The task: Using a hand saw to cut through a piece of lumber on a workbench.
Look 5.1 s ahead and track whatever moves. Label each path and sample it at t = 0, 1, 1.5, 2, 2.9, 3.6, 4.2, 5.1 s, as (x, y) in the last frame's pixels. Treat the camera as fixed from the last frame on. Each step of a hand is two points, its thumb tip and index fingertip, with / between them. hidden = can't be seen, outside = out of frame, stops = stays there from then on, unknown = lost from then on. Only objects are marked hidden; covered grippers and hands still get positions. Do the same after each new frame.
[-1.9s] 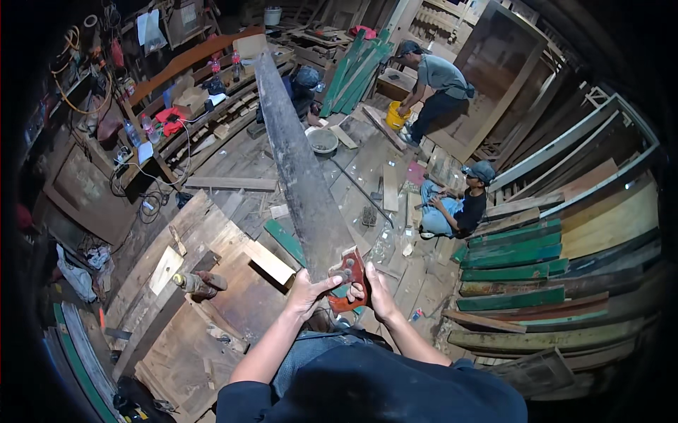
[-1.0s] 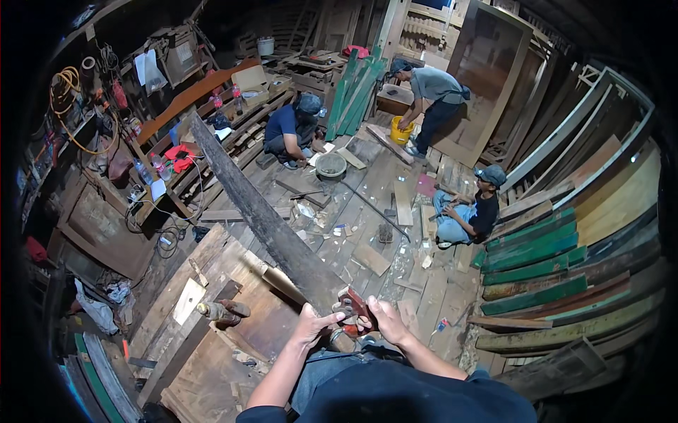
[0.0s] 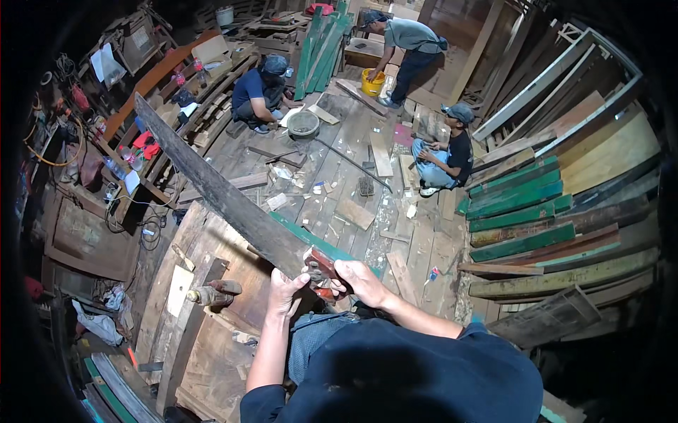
hand saw with red-brown handle: (242, 214) (245, 197) (249, 185) (273, 209) (308, 234) (320, 258) (287, 251) (323, 266)
pale block of lumber: (265, 255) (265, 255) (265, 255) (265, 255) (265, 255) (307, 210) (315, 205) (277, 237)
left hand: (309, 276)/(302, 252) (271, 248)/(268, 244) (278, 244)/(276, 241) (286, 239)/(285, 236) (250, 250)/(239, 253) (251, 253)/(243, 251) (250, 250)/(244, 252) (253, 247)/(244, 249)
right hand: (339, 261)/(335, 283) (348, 257)/(345, 281) (362, 249)/(357, 272) (372, 257)/(358, 262) (360, 267)/(361, 259) (385, 290)/(374, 282) (339, 284)/(337, 281) (390, 298)/(390, 296)

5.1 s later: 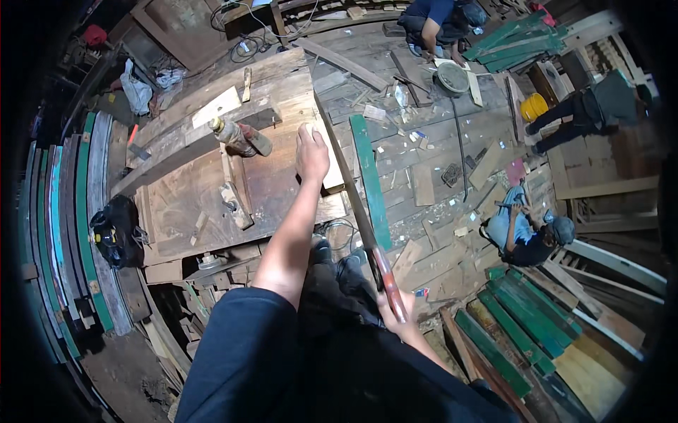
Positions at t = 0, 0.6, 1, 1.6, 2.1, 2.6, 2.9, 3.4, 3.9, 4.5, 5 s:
hand saw with red-brown handle: (357, 209) (350, 211) (341, 192) (361, 195) (328, 145) (323, 132) (350, 212) (342, 215) (328, 170) (333, 172) (330, 138)
pale block of lumber: (329, 161) (319, 156) (322, 155) (312, 145) (283, 160) (296, 142) (303, 142) (328, 139) (346, 146) (345, 145) (376, 148)
left hand: (315, 130)/(305, 124) (315, 130)/(305, 124) (312, 132)/(303, 125) (329, 122)/(320, 120) (312, 123)/(302, 120) (312, 121)/(300, 118) (312, 124)/(303, 119) (302, 122)/(293, 117) (302, 122)/(294, 115) (303, 121)/(298, 115) (307, 117)/(303, 115)
right hand: (377, 297)/(380, 295) (368, 297)/(375, 302) (356, 271)/(361, 272) (370, 270)/(375, 273) (348, 217)/(356, 223) (339, 206)/(348, 209) (369, 307)/(375, 310) (356, 281)/(353, 275) (338, 252)/(342, 252) (338, 255)/(345, 257) (326, 217)/(333, 215)

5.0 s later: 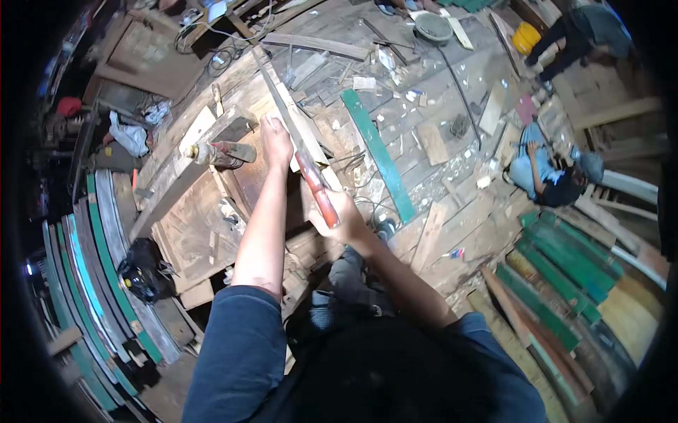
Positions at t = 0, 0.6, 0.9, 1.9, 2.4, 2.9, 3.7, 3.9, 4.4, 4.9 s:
hand saw with red-brown handle: (293, 132) (288, 126) (330, 209) (289, 154) (279, 134) (249, 138) (281, 139) (273, 101) (272, 105) (249, 136)
pale block of lumber: (301, 143) (303, 142) (297, 147) (297, 146) (291, 140) (279, 144) (305, 144) (302, 133) (299, 128) (303, 140)
left hand: (273, 116)/(271, 114) (271, 117)/(266, 114) (269, 119)/(266, 116) (270, 121)/(267, 118) (273, 120)/(266, 114) (252, 129)/(249, 122) (276, 119)/(272, 115) (278, 121)/(276, 110) (292, 114)/(286, 109) (285, 115)/(280, 108)
right hand: (312, 213)/(320, 209) (311, 214)/(320, 211) (360, 304)/(361, 303) (310, 229)/(316, 227) (291, 195)/(300, 196) (256, 197)/(265, 193) (278, 230)/(293, 228) (259, 162)/(267, 164) (274, 156)/(282, 156) (264, 188)/(280, 197)

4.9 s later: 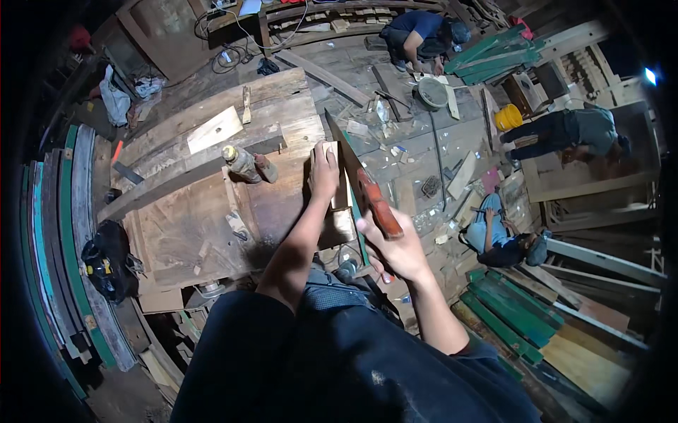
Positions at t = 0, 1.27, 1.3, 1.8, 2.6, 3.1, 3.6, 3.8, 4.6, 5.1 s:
hand saw with red-brown handle: (355, 172) (336, 131) (330, 137) (358, 133) (396, 172) (458, 171) (447, 208) (447, 200) (441, 222) (444, 221)
pale block of lumber: (337, 177) (340, 186) (337, 191) (335, 187) (332, 183) (330, 188) (335, 172) (334, 177) (318, 185) (313, 186)
left hand: (329, 149)/(323, 140) (335, 155)/(326, 146) (333, 157)/(325, 149) (308, 158)/(308, 156) (305, 166)/(305, 163) (319, 160)/(303, 152) (334, 186)/(323, 174) (334, 197)/(325, 188) (312, 193)/(296, 166) (320, 208)/(293, 187)
right hand: (361, 221)/(370, 232) (339, 161)/(339, 172) (334, 161)/(335, 175) (334, 158)/(329, 156) (363, 198)/(357, 191) (477, 205)/(463, 198) (449, 215)/(449, 224) (453, 214)/(454, 223) (453, 228)/(449, 233) (452, 230)/(449, 237)

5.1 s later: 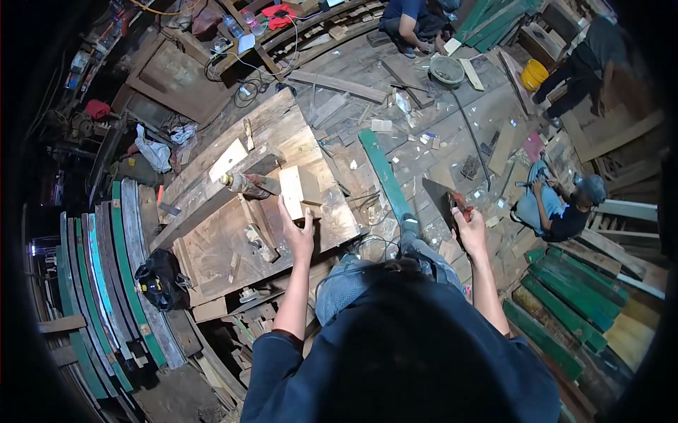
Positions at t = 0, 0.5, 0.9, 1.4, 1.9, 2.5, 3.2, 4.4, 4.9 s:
hand saw with red-brown handle: (445, 200) (440, 196) (436, 169) (357, 164) (323, 185) (328, 223) (327, 213) (309, 183) (299, 146)
pale block of lumber: (299, 191) (313, 192) (319, 181) (323, 180) (320, 181) (319, 183) (320, 184) (320, 182) (317, 169)
left hand: (310, 210)/(280, 196) (299, 185)/(284, 168) (308, 159)/(296, 149) (301, 159)/(298, 156) (303, 160)/(301, 157) (303, 159)/(302, 157) (304, 159)/(298, 156) (302, 159)/(295, 155) (308, 160)/(306, 155)
right hand: (455, 208)/(456, 217) (453, 202)/(453, 210) (460, 182)/(456, 180) (377, 232)/(386, 237) (340, 252)/(347, 257) (346, 301)/(350, 296) (340, 281)/(341, 282) (312, 232)/(317, 229) (295, 185)/(301, 183)

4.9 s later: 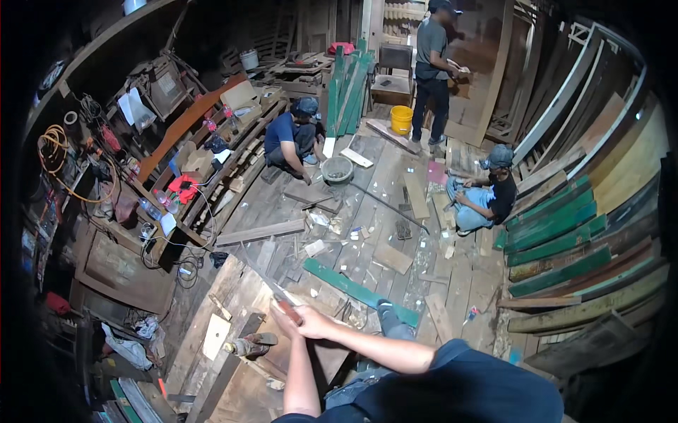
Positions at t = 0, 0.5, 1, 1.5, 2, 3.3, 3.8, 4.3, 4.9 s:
hand saw with red-brown handle: (275, 293) (300, 308) (333, 330) (295, 309) (272, 291) (272, 286) (284, 295) (309, 318) (312, 320)
right hand: (290, 323)/(293, 320) (331, 343)/(337, 341) (372, 372)/(375, 371) (319, 340)/(322, 338) (288, 320)/(290, 316) (289, 318)/(292, 314) (305, 322)/(308, 318) (358, 350)/(364, 347) (355, 357)/(360, 354)

